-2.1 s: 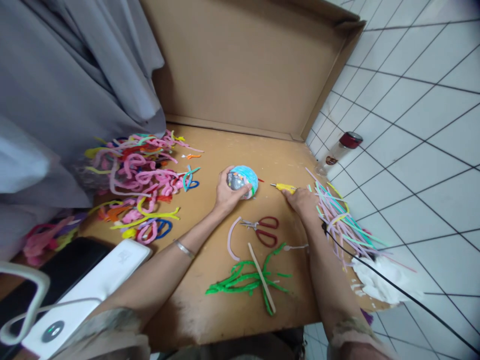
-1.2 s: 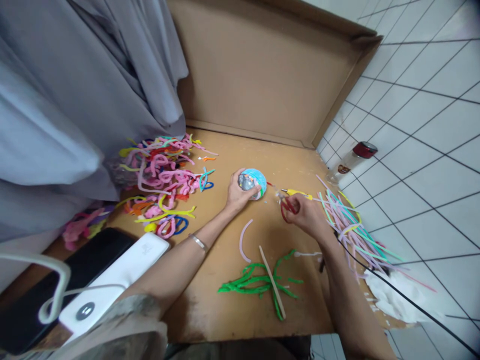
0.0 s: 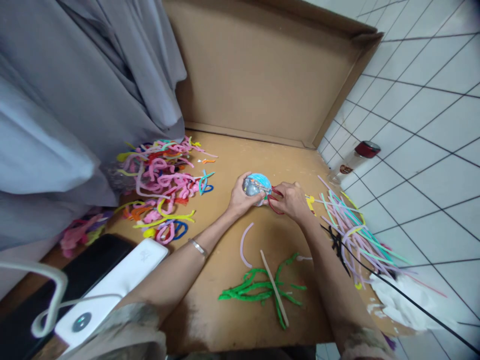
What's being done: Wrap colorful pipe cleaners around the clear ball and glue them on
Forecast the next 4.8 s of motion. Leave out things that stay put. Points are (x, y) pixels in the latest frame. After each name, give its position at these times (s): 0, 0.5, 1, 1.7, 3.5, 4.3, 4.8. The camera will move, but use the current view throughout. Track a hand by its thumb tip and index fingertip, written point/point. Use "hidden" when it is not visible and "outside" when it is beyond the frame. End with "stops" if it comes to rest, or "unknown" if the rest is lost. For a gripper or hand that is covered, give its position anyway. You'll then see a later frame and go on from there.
clear ball wrapped in blue pipe cleaners: (257, 188) (257, 189) (253, 186) (260, 186) (276, 195) stops
red-handled scissors: (273, 197) (290, 181) (273, 210) (278, 234) stops
left hand: (264, 194)/(251, 174) (264, 194)/(250, 174) (258, 186)/(243, 172) (248, 176)/(257, 179) (262, 188)/(263, 186) (269, 194)/(264, 194) (265, 194)/(263, 195)
right hand: (268, 198)/(274, 200) (281, 183)/(284, 187) (274, 208)/(278, 210) (271, 196)/(273, 177) (275, 190)/(277, 176) stops

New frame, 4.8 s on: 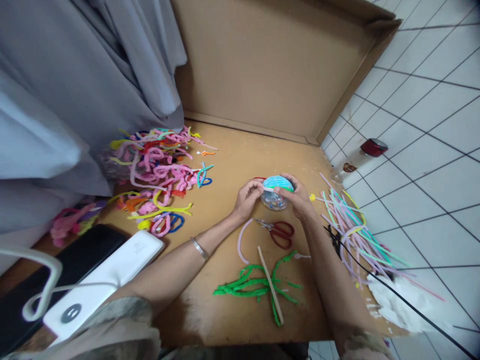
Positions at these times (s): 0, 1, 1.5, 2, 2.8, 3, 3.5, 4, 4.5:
clear ball wrapped in blue pipe cleaners: (277, 192) (255, 179) (254, 180) (257, 180) (261, 184) (261, 184) (260, 183) (260, 184) (266, 184)
red-handled scissors: (277, 231) (277, 231) (279, 221) (277, 198) (276, 198) (276, 197) (292, 184) (283, 217) (286, 223)
left hand: (265, 189)/(263, 190) (260, 181)/(246, 167) (263, 189)/(247, 165) (264, 191)/(249, 166) (268, 196)/(255, 168) (269, 196)/(256, 168) (267, 194)/(253, 168) (265, 184)/(252, 169) (264, 182)/(258, 170)
right hand: (273, 188)/(279, 175) (272, 197)/(274, 190) (279, 223)/(272, 220) (273, 200)/(274, 186) (270, 200)/(270, 191) (271, 199)/(271, 192) (287, 187)/(290, 179) (287, 207)/(285, 201) (263, 185)/(273, 169)

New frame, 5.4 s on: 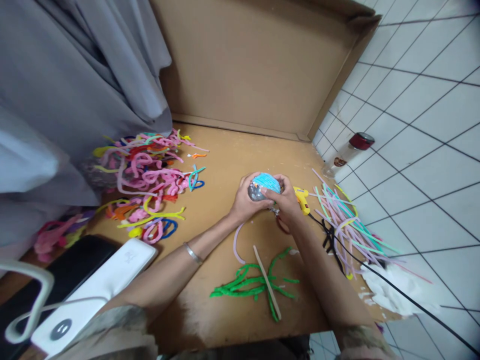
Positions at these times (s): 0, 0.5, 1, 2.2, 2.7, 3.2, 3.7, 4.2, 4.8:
clear ball wrapped in blue pipe cleaners: (265, 187) (246, 177) (254, 183) (263, 184) (264, 181) (264, 181) (256, 181) (258, 185) (257, 185)
yellow hot glue gun: (301, 197) (301, 197) (301, 197) (301, 197) (301, 197) (301, 197) (301, 197) (297, 193) (292, 187)
left hand: (275, 204)/(261, 174) (229, 165)/(245, 170) (239, 172)/(257, 176) (262, 184)/(254, 171) (264, 187)/(256, 166) (267, 190)/(255, 167) (265, 194)/(250, 169) (264, 199)/(255, 171) (263, 198)/(254, 171)
right hand: (262, 189)/(273, 179) (264, 184)/(269, 171) (261, 187)/(268, 175) (263, 188)/(274, 174) (267, 191)/(281, 174) (268, 192)/(281, 173) (296, 177)/(297, 174) (296, 196)/(305, 196) (292, 193)/(295, 191)

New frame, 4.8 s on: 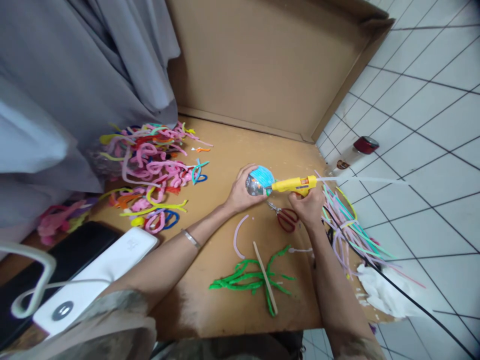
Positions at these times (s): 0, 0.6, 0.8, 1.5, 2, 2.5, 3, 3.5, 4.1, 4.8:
yellow hot glue gun: (296, 185) (294, 185) (294, 185) (294, 185) (294, 186) (301, 182) (298, 190) (304, 197) stops
right hand: (294, 192)/(297, 190) (294, 193)/(297, 191) (296, 194)/(298, 193) (296, 194)/(299, 194) (297, 194)/(298, 195) (297, 189)/(300, 186) (297, 195)/(306, 195) (269, 194)/(278, 192) stops

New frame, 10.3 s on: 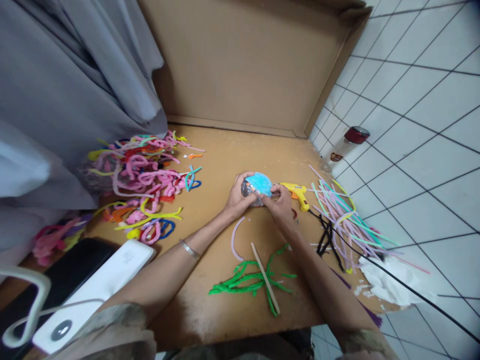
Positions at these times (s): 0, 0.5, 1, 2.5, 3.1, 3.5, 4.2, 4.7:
crumpled white tissue: (393, 281) (393, 281) (393, 281) (393, 281) (393, 281) (393, 281) (403, 296) (329, 285)
right hand: (262, 194)/(271, 192) (261, 194)/(270, 191) (260, 194)/(270, 192) (260, 194)/(271, 191) (266, 208)/(267, 199) (349, 279)/(350, 274) (415, 300)/(423, 310) (345, 288)/(341, 276)

